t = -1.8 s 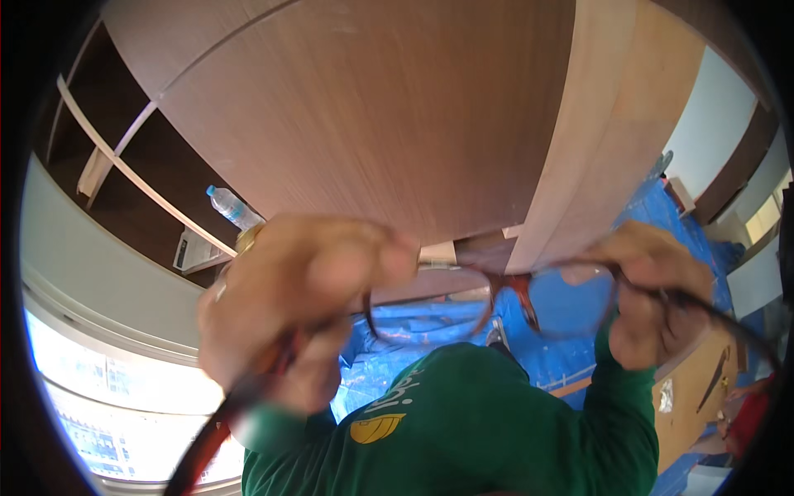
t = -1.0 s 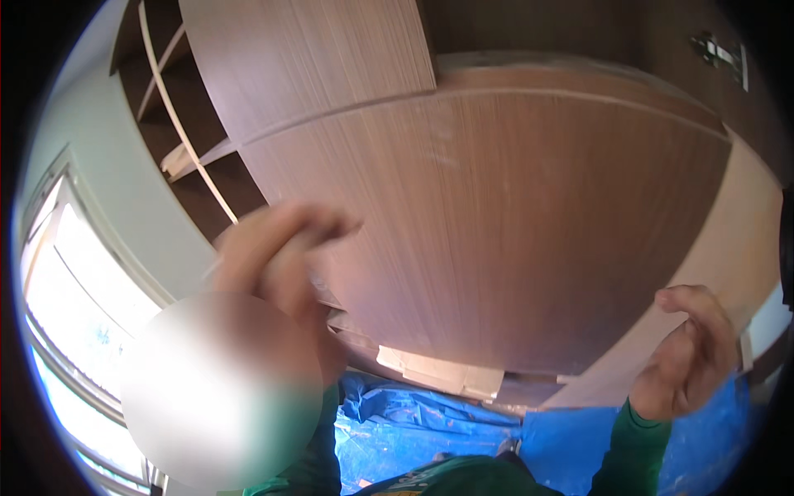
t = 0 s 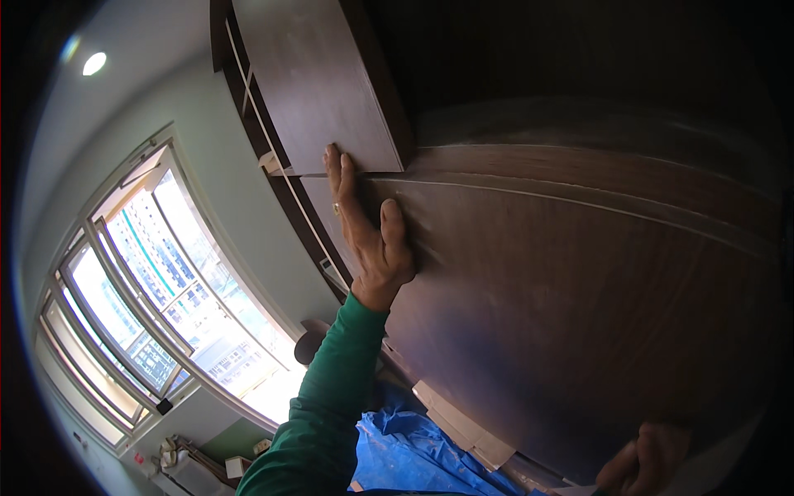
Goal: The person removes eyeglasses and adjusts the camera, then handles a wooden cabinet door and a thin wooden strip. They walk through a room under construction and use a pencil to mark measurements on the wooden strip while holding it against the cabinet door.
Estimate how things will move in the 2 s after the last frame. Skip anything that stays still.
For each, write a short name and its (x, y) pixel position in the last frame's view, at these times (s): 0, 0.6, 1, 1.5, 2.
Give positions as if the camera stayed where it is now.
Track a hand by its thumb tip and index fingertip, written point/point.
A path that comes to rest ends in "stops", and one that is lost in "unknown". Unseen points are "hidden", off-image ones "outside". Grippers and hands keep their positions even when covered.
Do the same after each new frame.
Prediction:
right hand: (640, 444)/(649, 432) (630, 461)/(635, 443) stops

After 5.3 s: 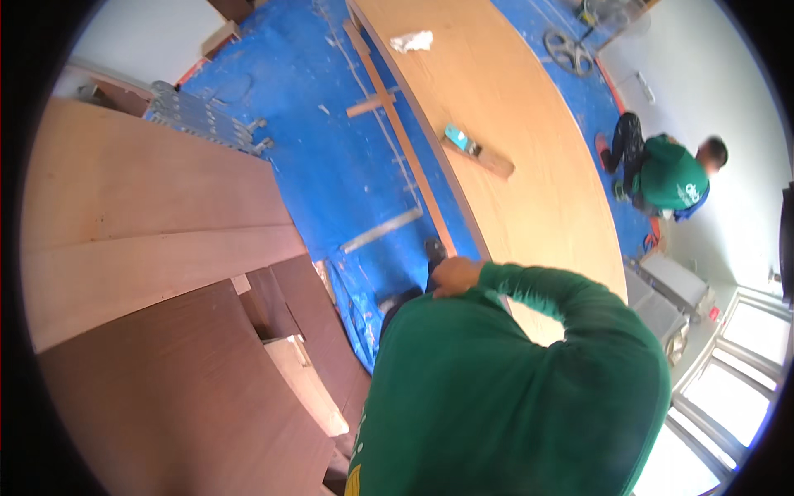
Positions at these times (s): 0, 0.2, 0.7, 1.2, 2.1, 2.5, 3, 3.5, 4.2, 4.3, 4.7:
right hand: (436, 297)/(444, 285) (438, 299)/(451, 293) (425, 263)/(439, 271) (448, 250)/(436, 263) (402, 176)/(409, 192) (371, 101)/(372, 117) (347, 34)/(349, 43) unknown

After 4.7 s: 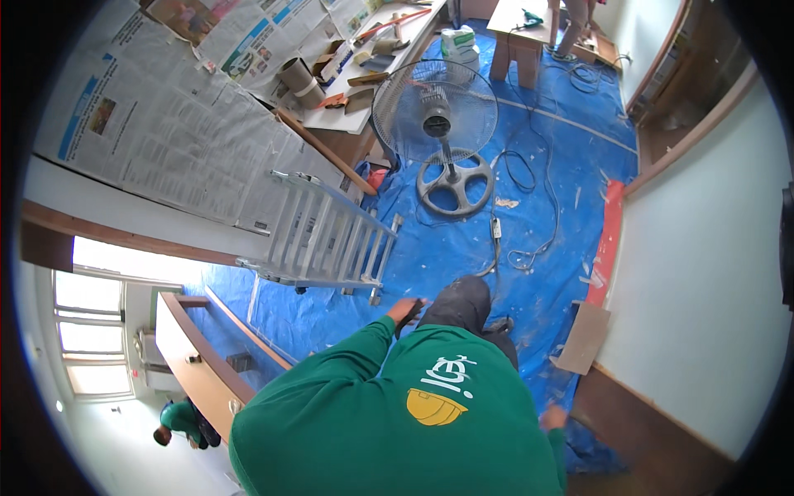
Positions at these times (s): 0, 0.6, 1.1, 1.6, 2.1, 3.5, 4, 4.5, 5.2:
left hand: (424, 300)/(421, 305) (539, 234)/(518, 233) (527, 190)/(525, 198) (587, 204)/(577, 206) (581, 263)/(573, 264) (397, 398)/(396, 399) (305, 403)/(311, 403) (251, 372)/(252, 371) (181, 339)/(183, 339)
right hand: (541, 409)/(544, 408) (624, 212)/(624, 216) (615, 216)/(616, 223) (615, 103)/(616, 104) (551, 166)/(552, 169) (319, 359)/(322, 354) (300, 306)/(310, 299) (261, 259)/(265, 254) (141, 255)/(143, 249)

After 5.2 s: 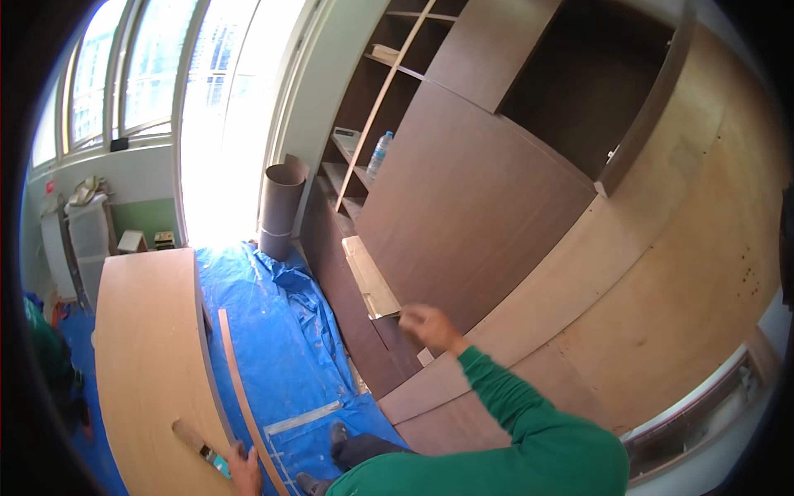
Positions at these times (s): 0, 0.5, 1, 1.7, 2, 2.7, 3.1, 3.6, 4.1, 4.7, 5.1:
dark wooden cabinet door with hinges: (494, 50) (494, 50) (450, 23) (405, 16) (403, 17) (400, 18) (400, 18) (401, 18) (402, 19) (387, 38) (393, 40)
left hand: (251, 451)/(244, 444) (345, 263)/(334, 238) (389, 101)/(390, 77) (383, 19)/(376, 16) (372, 16)/(363, 10) (369, 16)/(357, 8) (368, 16)/(346, 7) (368, 15)/(349, 7) (372, 16)/(354, 9) (359, 9)/(359, 5) (376, 20)/(367, 15)
right hand: (402, 320)/(403, 311) (507, 96)/(524, 95) (468, 69)/(477, 75) (488, 21)/(492, 22) (497, 3)/outside outside outside outside outside (477, 49)/(477, 54) (457, 67)/(453, 69)

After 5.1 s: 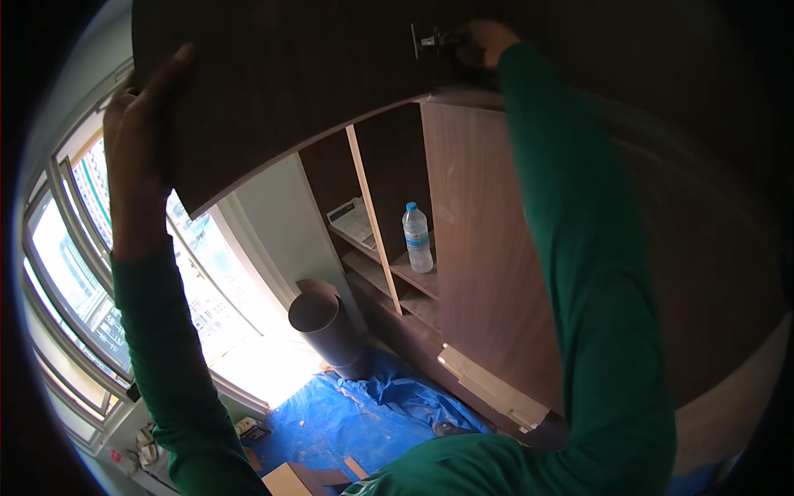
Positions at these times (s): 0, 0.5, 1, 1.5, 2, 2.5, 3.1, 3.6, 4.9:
dark wooden cabinet door with hinges: (285, 62) (292, 53) (262, 35) (189, 297) (257, 470) outside outside outside outside
left hand: (187, 62)/(185, 64) (191, 60)/(186, 63) (170, 194)/(165, 164) (176, 414)/(156, 387) outside outside outside outside outside
right hand: (458, 28)/(452, 35) (452, 46)/(452, 35) (420, 2)/(423, 24) (298, 61)/(299, 65) (245, 383)/(245, 382) (270, 466)/(279, 461) (265, 495)/(271, 484) (268, 486)/(276, 482) (302, 480)/(307, 480)

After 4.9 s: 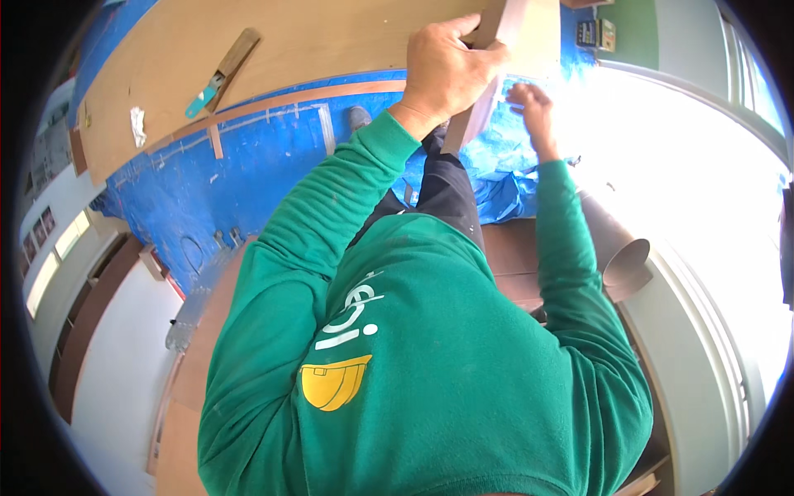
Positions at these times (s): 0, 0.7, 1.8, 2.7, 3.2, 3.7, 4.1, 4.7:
dark wooden cabinet door with hinges: (486, 62) (513, 102) (539, 126) (524, 114) (518, 112) (518, 110) (524, 112) (541, 123)
left hand: (506, 45)/(496, 34) (567, 70)/(555, 68) (606, 100)/(579, 79) (589, 85)/(565, 75) (581, 81)/(559, 74) (581, 79)/(561, 75) (587, 84)/(563, 74) (606, 103)/(574, 80)
right hand: (519, 86)/(513, 86) (463, 152)/(497, 132) (491, 148)/(504, 143) (483, 146)/(498, 135) (477, 146)/(498, 132) (476, 145)/(498, 131) (482, 146)/(500, 132) (493, 148)/(504, 144)

